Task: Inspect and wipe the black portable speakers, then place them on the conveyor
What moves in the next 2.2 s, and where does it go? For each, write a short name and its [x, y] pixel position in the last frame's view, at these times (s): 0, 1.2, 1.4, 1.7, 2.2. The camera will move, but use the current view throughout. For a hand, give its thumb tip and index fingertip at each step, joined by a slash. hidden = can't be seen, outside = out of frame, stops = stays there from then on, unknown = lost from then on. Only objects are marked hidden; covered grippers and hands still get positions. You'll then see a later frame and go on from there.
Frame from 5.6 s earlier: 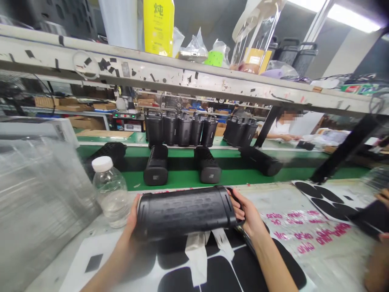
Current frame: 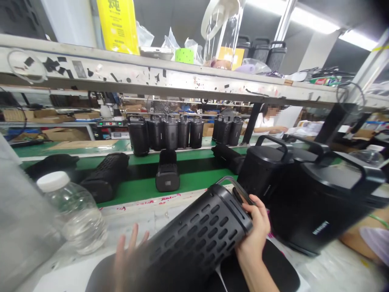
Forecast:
black portable speaker with handle: [191, 243] [182, 242] [177, 241] [178, 235] [172, 247]
right hand: [244, 203]/[249, 195] [229, 191]/[220, 200] [228, 191]/[216, 198] [229, 188]/[211, 193] [197, 225]/[200, 195]

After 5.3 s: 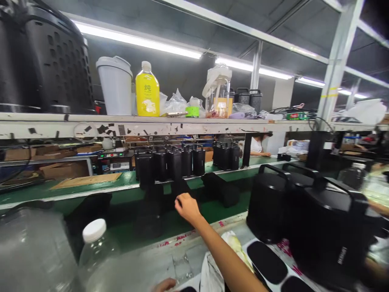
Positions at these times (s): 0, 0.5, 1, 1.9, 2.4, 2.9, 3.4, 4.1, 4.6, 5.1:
black portable speaker with handle: [331, 234] [331, 234] [354, 264] [261, 285] [208, 282] [189, 258] [183, 267] [178, 288] [216, 285] [220, 275]
right hand: [179, 198]/[177, 198] [335, 177]/[385, 173] outside unknown

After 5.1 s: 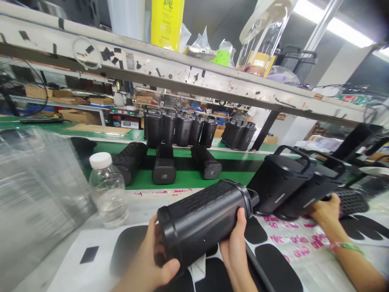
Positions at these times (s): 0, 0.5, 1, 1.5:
left hand: [175, 252]/[161, 214] [156, 222]/[157, 208] [154, 232]/[157, 206] [156, 236]/[163, 212]
right hand: [240, 206]/[226, 202] [236, 211]/[233, 210] [236, 215]/[238, 208] [237, 216]/[243, 210]

